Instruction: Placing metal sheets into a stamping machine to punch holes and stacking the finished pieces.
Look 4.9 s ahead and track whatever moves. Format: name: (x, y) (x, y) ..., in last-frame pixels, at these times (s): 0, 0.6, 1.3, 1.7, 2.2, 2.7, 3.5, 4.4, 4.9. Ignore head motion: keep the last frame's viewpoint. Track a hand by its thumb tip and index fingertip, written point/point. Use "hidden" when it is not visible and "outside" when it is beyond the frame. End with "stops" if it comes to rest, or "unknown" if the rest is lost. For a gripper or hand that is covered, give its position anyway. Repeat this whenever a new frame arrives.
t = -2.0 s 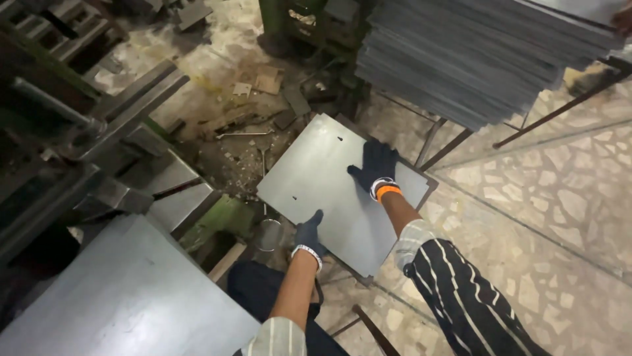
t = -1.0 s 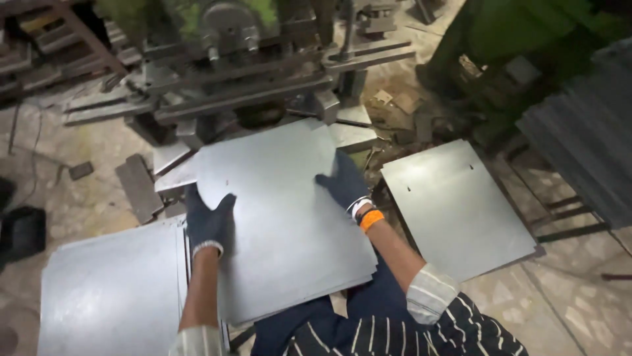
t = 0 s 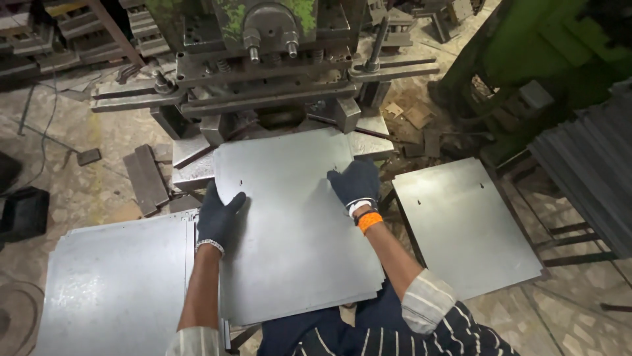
bunch of punched metal sheets: (294, 223) (295, 226) (294, 230) (276, 238) (267, 233) (269, 221) (474, 224) (448, 223) (470, 225)
bunch of punched metal sheets: hidden hidden hidden hidden (332, 159) (332, 159) (332, 159) (332, 159) (328, 204)
left hand: (249, 195)/(218, 181) (247, 196)/(216, 185) (244, 201)/(216, 195) (207, 202)/(192, 212) (194, 196)/(186, 220) (182, 184)/(188, 208) (429, 190)/(409, 200) (448, 209)/(415, 207) (332, 146)/(327, 139)
right hand: (332, 174)/(349, 174) (326, 174)/(350, 173) (318, 177)/(347, 180) (294, 180)/(319, 177) (301, 175)/(318, 177) (324, 179)/(344, 177) (546, 183)/(552, 195) (450, 202)/(471, 185) (356, 172)/(361, 159)

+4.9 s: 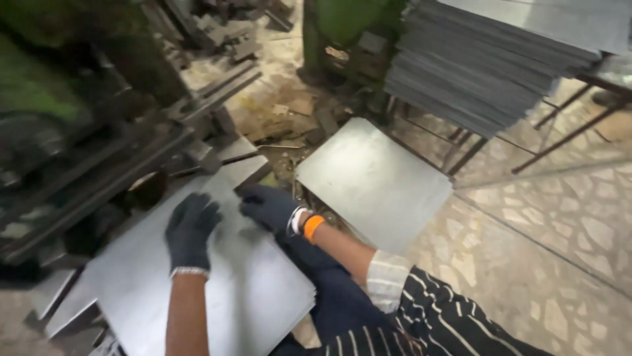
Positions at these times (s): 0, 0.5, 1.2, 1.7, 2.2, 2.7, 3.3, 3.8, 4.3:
bunch of punched metal sheets: (205, 272) (189, 314) (185, 314) (280, 247) (352, 189) (362, 191) (355, 190) (357, 197) (372, 192)
left hand: (198, 203)/(191, 198) (141, 311)/(91, 324) (118, 333)/(96, 322) (219, 256)/(193, 241) (304, 201)/(295, 198) (332, 204)/(306, 214) (339, 228)/(304, 220) (345, 236)/(306, 224) (340, 233)/(299, 225)
right hand: (238, 210)/(240, 193) (209, 237)/(230, 196) (225, 228)/(237, 195) (302, 169)/(310, 160) (365, 131)/(376, 119) (366, 189)/(374, 157) (369, 181)/(386, 146) (356, 176)/(355, 133) (305, 176)/(308, 155)

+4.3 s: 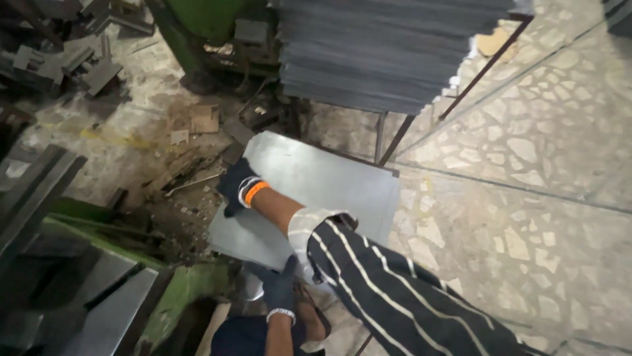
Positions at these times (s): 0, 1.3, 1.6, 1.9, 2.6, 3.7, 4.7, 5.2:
bunch of punched metal sheets: (306, 206) (297, 213) (299, 209) (292, 237) stops
left hand: (292, 260)/(246, 268) (264, 230)/(260, 240) (244, 227)/(224, 235) (176, 289)/(177, 280) outside outside outside outside
right hand: (230, 214)/(224, 188) (291, 165)/(302, 151) (254, 200)/(257, 179) (147, 290)/(154, 278) outside outside (96, 355)/(102, 314) (46, 324)/(50, 291)

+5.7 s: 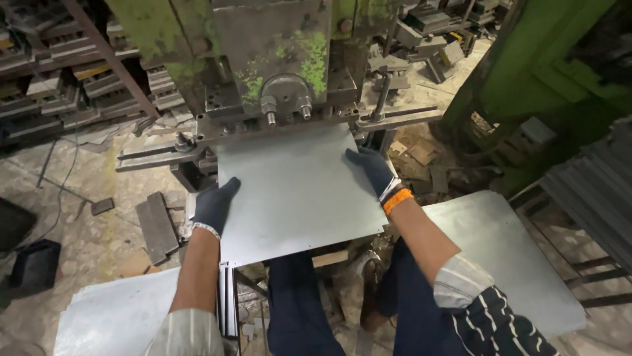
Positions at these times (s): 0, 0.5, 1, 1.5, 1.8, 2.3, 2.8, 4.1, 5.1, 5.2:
silver metal sheet: (294, 193) (293, 188) (300, 194) (307, 191) (297, 248) (309, 272) (315, 269) (317, 301) stops
silver metal sheet: (120, 316) (120, 316) (120, 316) (120, 316) (120, 316) (120, 316) (120, 316) outside (275, 249) (282, 233)
left hand: (243, 183)/(233, 188) (242, 179)/(226, 187) (243, 179)/(224, 187) (252, 178)/(234, 179) (248, 256)/(235, 246) (253, 266)/(248, 270) (272, 260)/(253, 268) (172, 349)/(136, 340) (233, 248)/(226, 242) (236, 233)/(228, 227)
right hand: (344, 154)/(349, 149) (344, 153)/(348, 151) (347, 153)/(353, 152) (346, 155)/(354, 148) (345, 227)/(352, 212) (358, 243)/(353, 237) (360, 245)/(365, 237) (199, 332)/(205, 340) (341, 217)/(354, 199) (343, 204)/(353, 187)

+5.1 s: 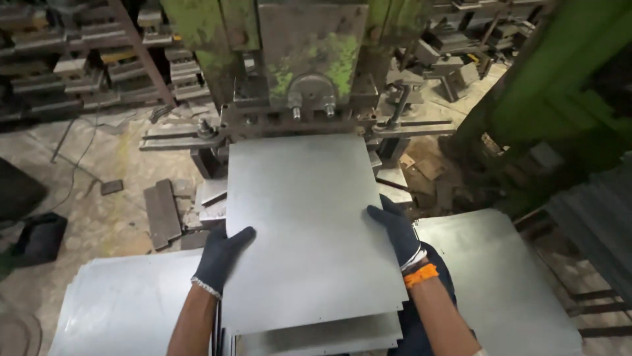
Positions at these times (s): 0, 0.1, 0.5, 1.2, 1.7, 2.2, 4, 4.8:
silver metal sheet: (308, 229) (315, 214) (328, 189) (328, 185) (323, 185) (317, 188) (329, 247) (329, 247)
silver metal sheet: (128, 307) (128, 307) (128, 307) (128, 307) (128, 307) (128, 307) hidden (151, 325)
left hand: (257, 229)/(248, 224) (261, 215)/(251, 210) (267, 178)/(256, 179) (273, 175)/(258, 173) (270, 175)/(256, 173) (269, 175)/(254, 177) unknown
right hand: (366, 209)/(378, 193) (367, 197)/(376, 181) (370, 163)/(374, 156) (367, 152)/(371, 147) (368, 151)/(371, 147) (366, 154)/(371, 153) (270, 279)/(266, 267) (236, 334)/(237, 321)

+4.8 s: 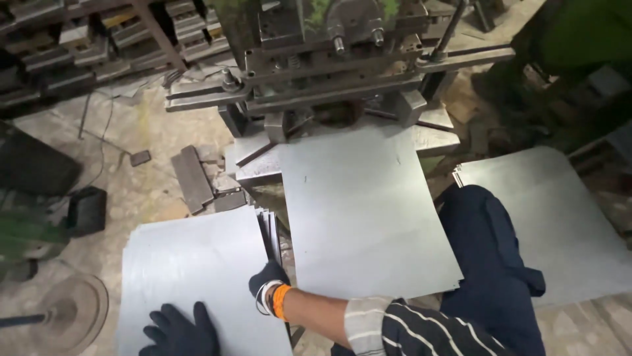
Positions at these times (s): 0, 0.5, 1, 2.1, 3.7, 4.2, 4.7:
silver metal sheet: (199, 287) (286, 227) (350, 166) (339, 141) (345, 219) (350, 213) (350, 213)
silver metal sheet: hidden (197, 245) (197, 245) (197, 245) (197, 245) (163, 314) (181, 307)
left hand: (200, 309)/(165, 314) (212, 262)/(211, 256) (291, 167)/(278, 159) (289, 125)/(275, 130) (247, 212)/(243, 205) (3, 253)/outside (198, 282)/(178, 280)
right hand: (279, 292)/(278, 280) (351, 198)/(348, 182) (406, 130)/(412, 114) (392, 100)/(396, 92) (391, 180)/(396, 167) (235, 262)/(245, 261) (238, 284)/(239, 285)

